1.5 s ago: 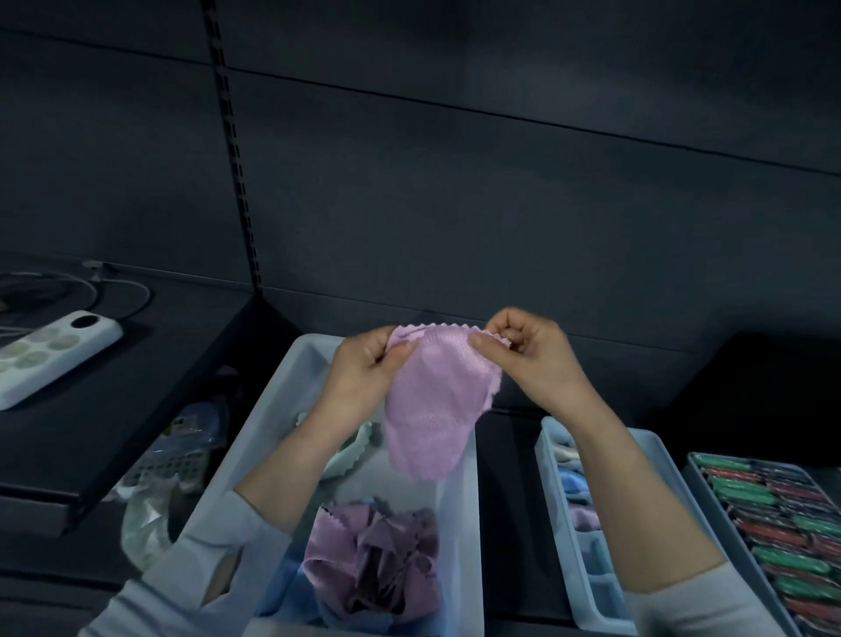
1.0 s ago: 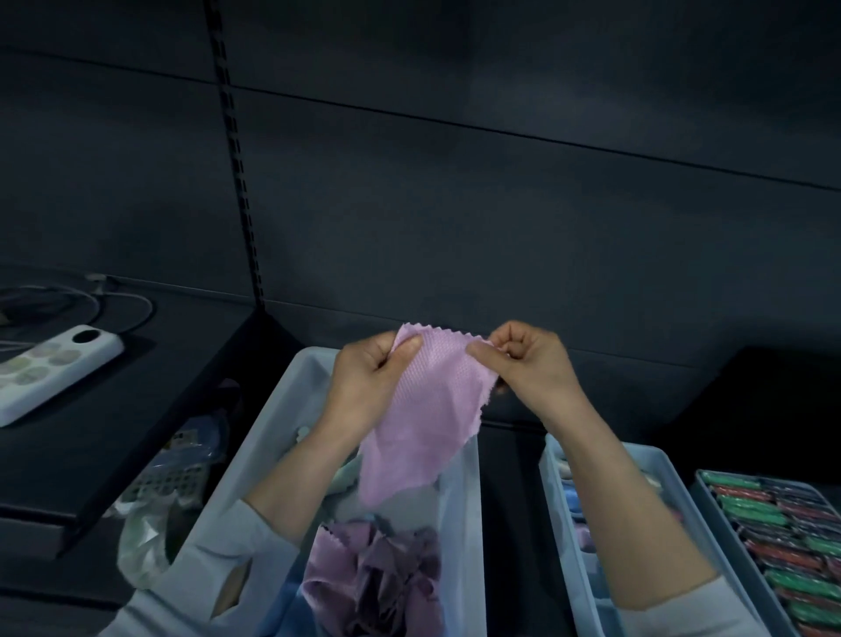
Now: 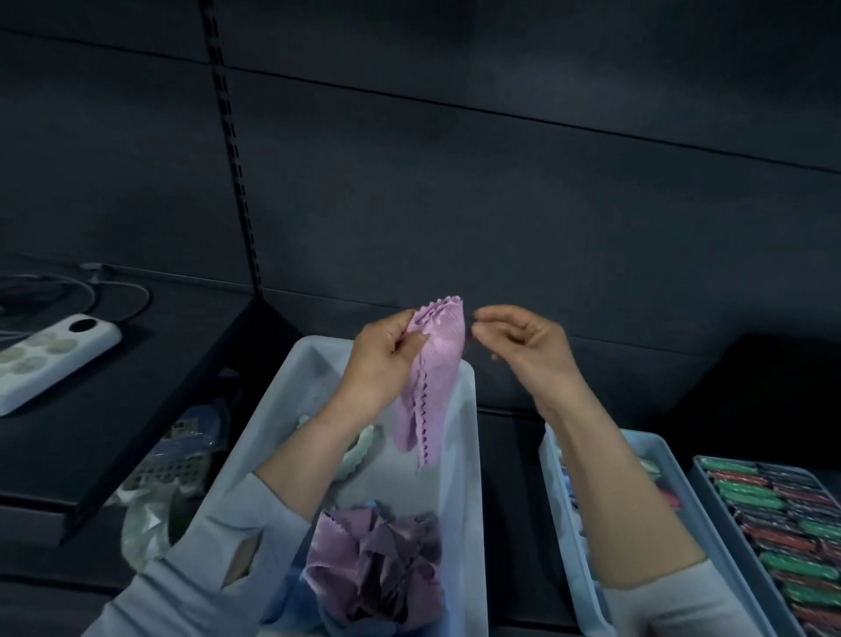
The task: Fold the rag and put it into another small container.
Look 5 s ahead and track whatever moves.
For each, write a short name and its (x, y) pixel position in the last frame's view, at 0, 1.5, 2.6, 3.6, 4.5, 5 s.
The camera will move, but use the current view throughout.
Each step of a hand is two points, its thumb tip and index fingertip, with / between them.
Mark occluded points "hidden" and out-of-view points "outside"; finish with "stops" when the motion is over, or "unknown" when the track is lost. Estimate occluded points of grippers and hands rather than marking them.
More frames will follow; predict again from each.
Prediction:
pink rag with zigzag edges: (432, 374) (446, 371) (471, 435) (671, 534) (681, 522) (679, 528)
left hand: (423, 333)/(442, 328) (424, 337)/(429, 318) (436, 399)/(457, 394) (605, 523)/(615, 496) (610, 534)/(618, 516) (603, 508)/(609, 490)
right hand: (472, 326)/(470, 315) (465, 352)/(470, 325) (496, 420)/(480, 418) (642, 523)/(618, 508) (680, 555)/(676, 544) (654, 512)/(640, 496)

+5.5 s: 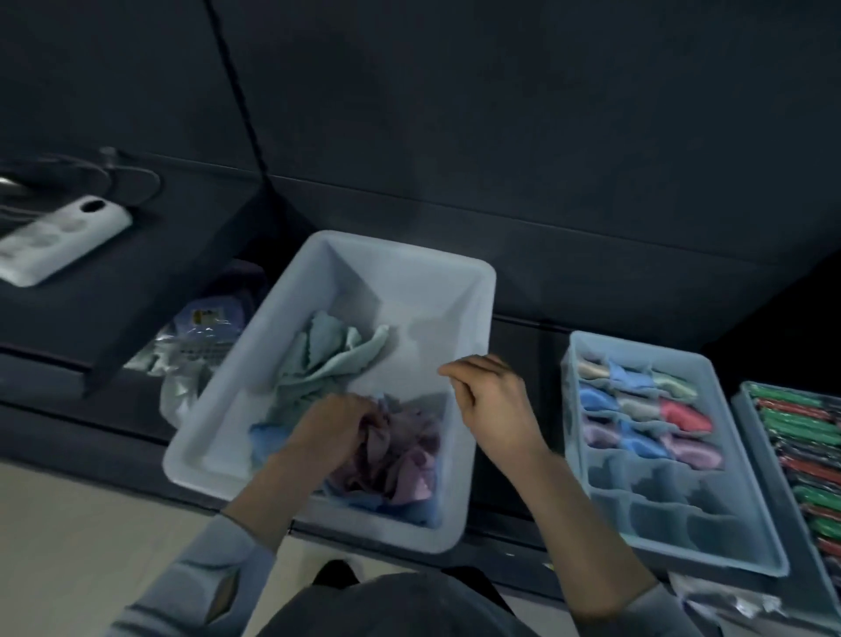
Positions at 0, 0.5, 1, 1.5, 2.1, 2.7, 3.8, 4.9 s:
mauve rag with zigzag edges: (388, 440) (395, 359) (450, 280) (429, 241) (383, 346) (448, 306) (431, 308) (440, 282)
left hand: (374, 422)/(388, 413) (418, 298)/(374, 316) (360, 244)/(364, 245) (301, 139)/(308, 143) (424, 224)/(429, 229) (438, 246)/(451, 265) (425, 202)/(430, 212) (439, 226)/(448, 253)
right hand: (466, 381)/(447, 370) (405, 328)/(416, 334) (524, 206)/(519, 227) (570, 156)/(559, 169) (445, 233)/(428, 244) (500, 214)/(484, 217) (497, 217)/(517, 232) (453, 286)/(452, 291)

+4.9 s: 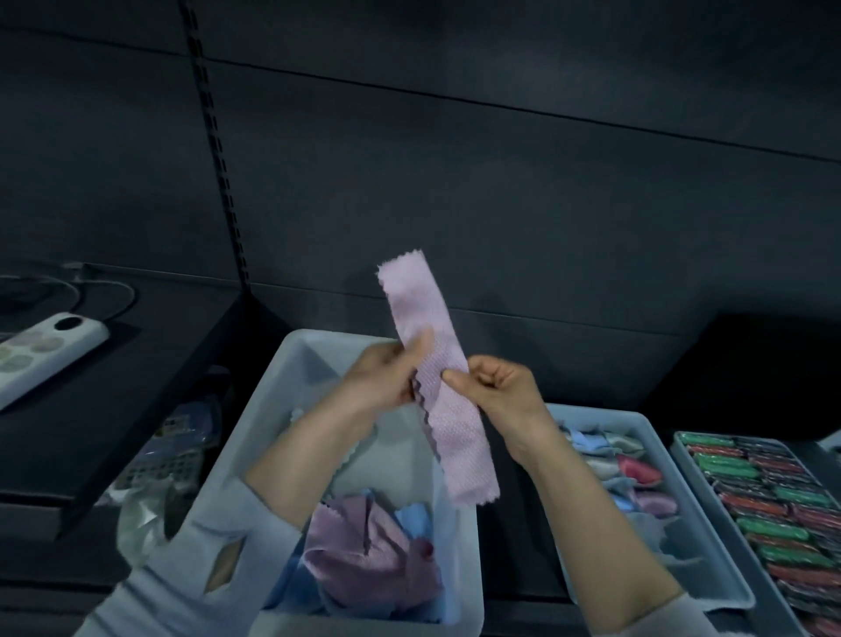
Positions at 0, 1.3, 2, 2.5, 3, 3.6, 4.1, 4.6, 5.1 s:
mauve rag with zigzag edges: (439, 374) (468, 384) (466, 422) (477, 428) (577, 476) (604, 525) (596, 530) stops
mint green rag: (309, 449) (309, 449) (309, 449) (309, 449) (309, 449) (309, 449) (309, 449) (309, 449) (334, 453)
left hand: (431, 327)/(435, 348) (442, 400)/(471, 355) (441, 385)/(457, 380) (466, 417)/(469, 398) (543, 458)/(553, 450) (572, 534)/(568, 494) (571, 533)/(565, 495) (560, 513)/(558, 474) (327, 461)/(322, 450)
right hand: (447, 377)/(448, 381) (484, 355)/(467, 353) (485, 393)/(474, 379) (503, 402)/(495, 381) (584, 474)/(562, 454) (600, 537)/(605, 528) (593, 547)/(589, 525) (586, 496)/(575, 490) (445, 462)/(429, 459)

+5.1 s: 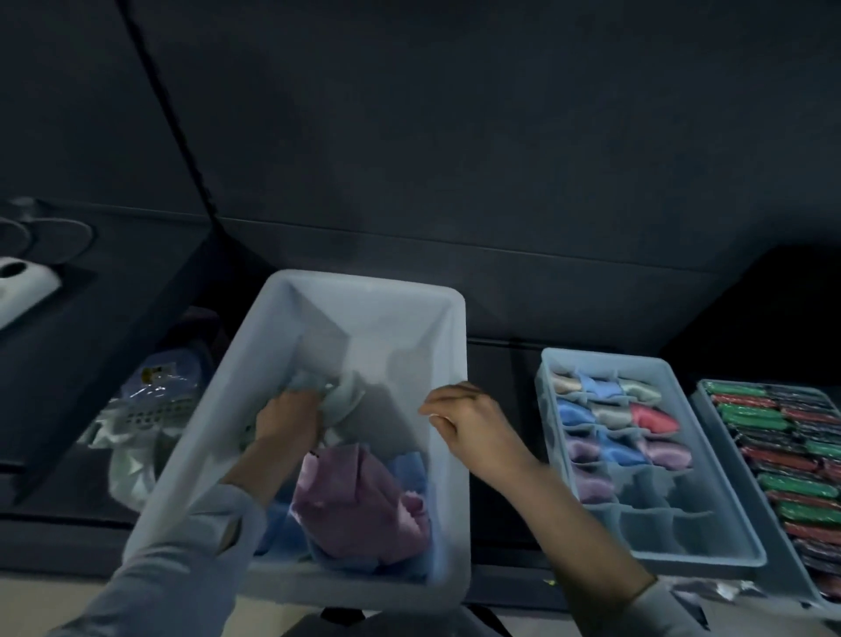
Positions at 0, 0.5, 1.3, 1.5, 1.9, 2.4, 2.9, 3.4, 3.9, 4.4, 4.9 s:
mint green rag: (328, 401) (416, 389) (435, 322) (436, 318) (436, 333) (411, 336) (414, 327) (416, 330) (419, 339) (425, 324) (421, 318)
left hand: (319, 409)/(315, 398) (397, 366)/(404, 357) (351, 287)/(344, 285) (325, 285)/(324, 286) (328, 303)/(330, 286) (404, 265)/(404, 278) (381, 248)/(361, 224) (402, 258)/(408, 256) (403, 256)/(376, 302) (421, 275)/(442, 260) (382, 231)/(409, 236)
right hand: (439, 416)/(422, 413) (420, 329)/(413, 327) (512, 260)/(500, 279) (514, 254)/(499, 255) (506, 243)/(502, 260) (428, 260)/(424, 279) (432, 265)/(423, 256) (480, 272)/(484, 257) (463, 259)/(481, 274) (450, 243)/(442, 248) (425, 317)/(420, 325)

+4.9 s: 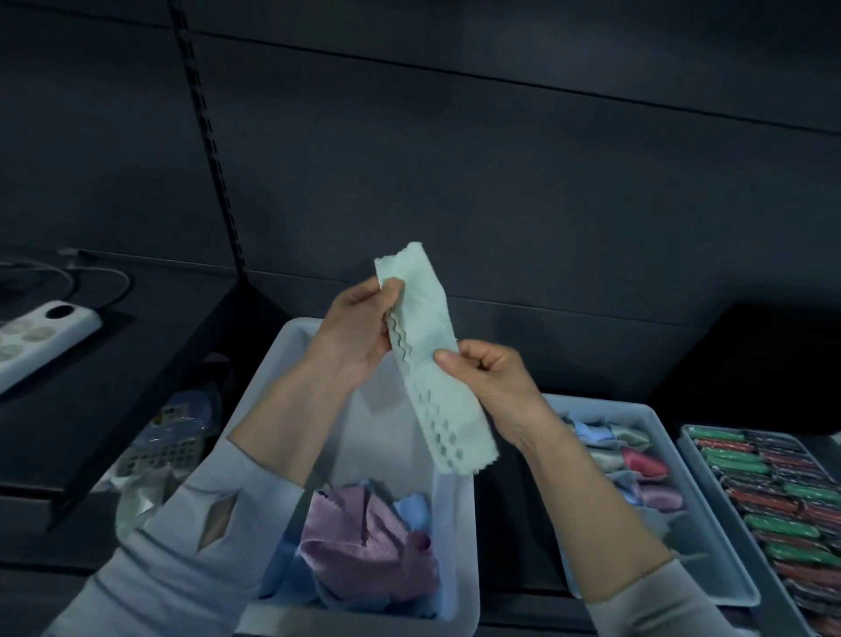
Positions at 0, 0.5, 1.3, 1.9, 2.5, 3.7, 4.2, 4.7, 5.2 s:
mint green rag: (432, 359) (445, 363) (465, 379) (452, 390) (447, 387) (546, 419) (677, 501) (655, 526) (643, 533)
left hand: (402, 283)/(423, 288) (426, 363)/(434, 347) (444, 372)/(458, 354) (433, 378)/(450, 368) (439, 373)/(447, 363) (504, 407)/(512, 399) (604, 500)/(611, 478) (582, 526)/(591, 508) (539, 483)/(558, 477)
right hand: (438, 357)/(433, 364) (455, 360)/(442, 352) (468, 350)/(450, 357) (441, 369)/(456, 351) (454, 356)/(467, 348) (534, 418)/(527, 406) (657, 511)/(650, 494) (630, 535)/(621, 509) (608, 494)/(599, 473)

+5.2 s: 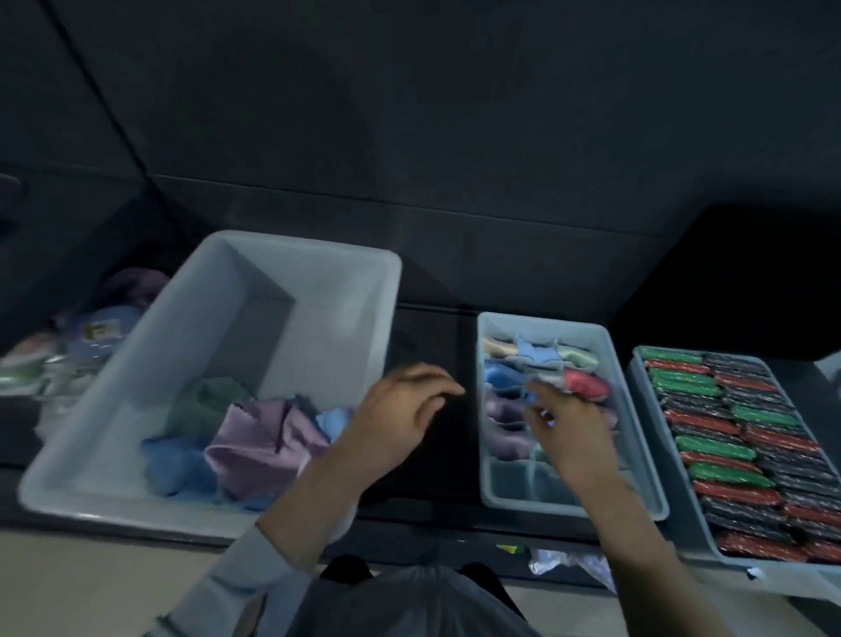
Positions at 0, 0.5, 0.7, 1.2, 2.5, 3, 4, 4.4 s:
mint green rag: (538, 448) (500, 454) (500, 454) hidden hidden hidden hidden hidden
pink rag with zigzag edges: (264, 448) (283, 448) (251, 383) (278, 280) (300, 318) (249, 292) (236, 340) (266, 288)
left hand: (441, 397)/(465, 392) (288, 426)/(296, 427) (254, 342)/(274, 340) (203, 193)/(195, 204) (294, 303)/(281, 305) (258, 215)/(242, 210) (286, 237)/(274, 236) (259, 228)/(238, 222)
right hand: (532, 411)/(527, 391) (333, 386)/(323, 378) (271, 386)/(287, 381) (353, 213)/(353, 212) (348, 183)/(345, 193) (289, 216)/(281, 209) (285, 244)/(277, 230) (354, 222)/(344, 224)

